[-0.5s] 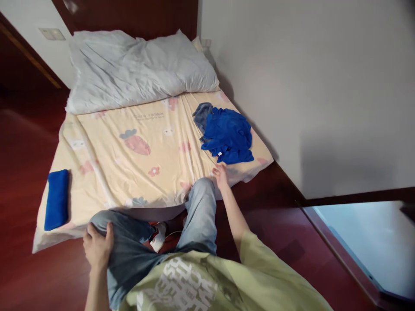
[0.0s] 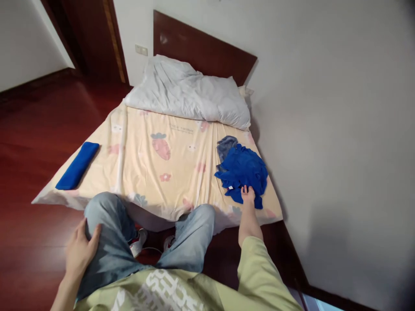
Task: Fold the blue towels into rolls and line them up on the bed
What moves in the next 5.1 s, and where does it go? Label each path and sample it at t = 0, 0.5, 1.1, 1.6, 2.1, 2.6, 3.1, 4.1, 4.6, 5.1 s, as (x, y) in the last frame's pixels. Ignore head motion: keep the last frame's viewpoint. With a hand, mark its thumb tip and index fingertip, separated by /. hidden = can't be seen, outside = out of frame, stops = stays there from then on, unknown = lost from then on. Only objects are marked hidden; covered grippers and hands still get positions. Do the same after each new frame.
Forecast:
blue towel: (248, 175) (270, 150) (75, 238) (111, 253) (123, 264) (138, 240) (174, 222) (199, 250) (176, 224) (158, 215)
left hand: (99, 225)/(89, 219) (102, 226)/(92, 219) (130, 222)/(134, 204) (112, 230)/(117, 232) (145, 221)/(151, 225) (139, 213)/(150, 204) (105, 216)/(114, 218) (168, 218)/(176, 217) (97, 188)/(105, 184) (26, 179)/(32, 173)
right hand: (249, 188)/(251, 186) (274, 148)/(276, 141) (121, 232)/(129, 232) (147, 228)/(149, 225) (144, 234)/(146, 218) (181, 217)/(176, 209) (244, 218)/(237, 208) (230, 246)/(229, 250) (246, 241)/(243, 241) (247, 220)/(252, 220)

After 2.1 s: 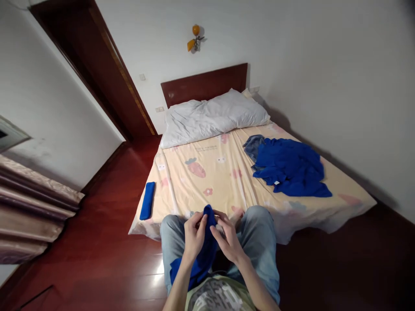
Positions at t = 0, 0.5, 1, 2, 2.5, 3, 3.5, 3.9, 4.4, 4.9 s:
blue towel: (202, 251) (206, 237) (228, 217) (259, 236) (231, 219) (213, 213) (206, 214) (205, 199) stops
left hand: (206, 215)/(211, 220) (200, 211)/(205, 206) (178, 224)/(184, 225) (223, 219)/(229, 217) (167, 207)/(170, 203) (137, 205)/(137, 202) unknown
right hand: (209, 227)/(206, 215) (234, 215)/(226, 208) (290, 197)/(280, 190) (284, 220)/(284, 223) (303, 217)/(300, 218) (300, 202)/(307, 201) (282, 195)/(286, 196) (264, 174)/(265, 175) (251, 169)/(250, 170) unknown

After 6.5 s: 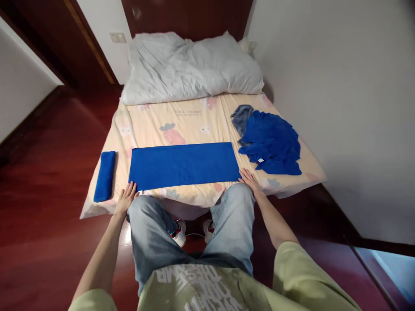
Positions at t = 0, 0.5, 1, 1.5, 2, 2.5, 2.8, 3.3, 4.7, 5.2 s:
blue towel: (184, 165) (184, 165) (184, 165) (187, 165) (187, 166) (187, 167) (186, 164) (196, 147) (190, 161) (188, 142)
left hand: (137, 194)/(138, 184) (133, 205)/(136, 192) (135, 205)/(139, 190) (130, 199)/(134, 192) (180, 148)/(181, 146) (186, 145)/(186, 144) (185, 139)/(186, 139) (172, 106)/(168, 105) (92, 132)/(92, 132) (146, 109)/(140, 110)
right hand: (240, 179)/(237, 172) (226, 176)/(224, 176) (190, 182)/(192, 187) (191, 182)/(192, 190) (190, 180)/(191, 191) (189, 181)/(189, 190) (192, 180)/(191, 189) (235, 153)/(231, 154) (281, 124)/(276, 127) (226, 107)/(231, 108)

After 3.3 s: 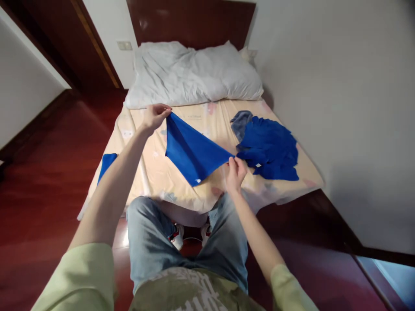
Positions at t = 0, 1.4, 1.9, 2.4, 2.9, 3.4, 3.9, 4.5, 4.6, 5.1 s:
blue towel: (195, 150) (188, 165) (187, 146) (185, 149) (187, 165) (188, 168) (187, 170) (188, 176) stops
left hand: (172, 111)/(169, 110) (97, 136)/(98, 136) (148, 114)/(142, 115) (160, 167)/(160, 166) (164, 185)/(164, 186) (161, 191)/(163, 192) (163, 192)/(162, 194) (161, 192)/(160, 192) (161, 178)/(161, 177) (172, 156)/(171, 152)
right hand: (231, 157)/(229, 159) (269, 133)/(266, 135) (223, 114)/(229, 115) (210, 161)/(213, 161) (208, 181)/(211, 184) (210, 189)/(213, 190) (209, 189)/(214, 193) (212, 193)/(213, 188) (210, 180)/(211, 177) (205, 153)/(205, 154)

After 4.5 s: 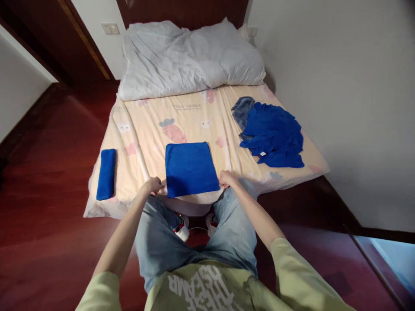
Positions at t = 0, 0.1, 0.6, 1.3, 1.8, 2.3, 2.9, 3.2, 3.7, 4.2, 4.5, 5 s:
blue towel: (191, 169) (191, 169) (191, 171) (192, 169) (191, 169) (191, 168) (191, 167) (191, 161) stops
left hand: (164, 187)/(163, 187) (163, 173)/(162, 172) (172, 150)/(171, 145) (169, 147)/(167, 147) (170, 145)/(169, 147) (169, 143)/(166, 145) (169, 144)/(167, 144) (172, 137)/(171, 139) (187, 146)/(184, 140) (183, 144)/(178, 138) (190, 157)/(187, 149) (182, 173)/(178, 164)
right hand: (216, 185)/(217, 180) (213, 172)/(214, 169) (207, 145)/(207, 146) (207, 142)/(205, 143) (208, 141)/(208, 144) (210, 140)/(209, 143) (207, 138)/(208, 140) (206, 133)/(206, 135) (192, 146)/(192, 139) (198, 140)/(201, 135) (187, 157)/(188, 149) (202, 168)/(202, 158)

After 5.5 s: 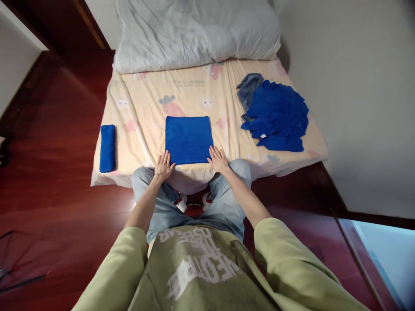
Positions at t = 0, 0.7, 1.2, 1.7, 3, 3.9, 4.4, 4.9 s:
left hand: (175, 163)/(171, 153) (170, 168)/(175, 159) (166, 168)/(174, 159) (167, 168)/(174, 162) (166, 159)/(167, 157) stops
right hand: (208, 158)/(209, 148) (215, 165)/(208, 159) (214, 163)/(205, 159) (215, 164)/(207, 160) (214, 154)/(212, 152) stops

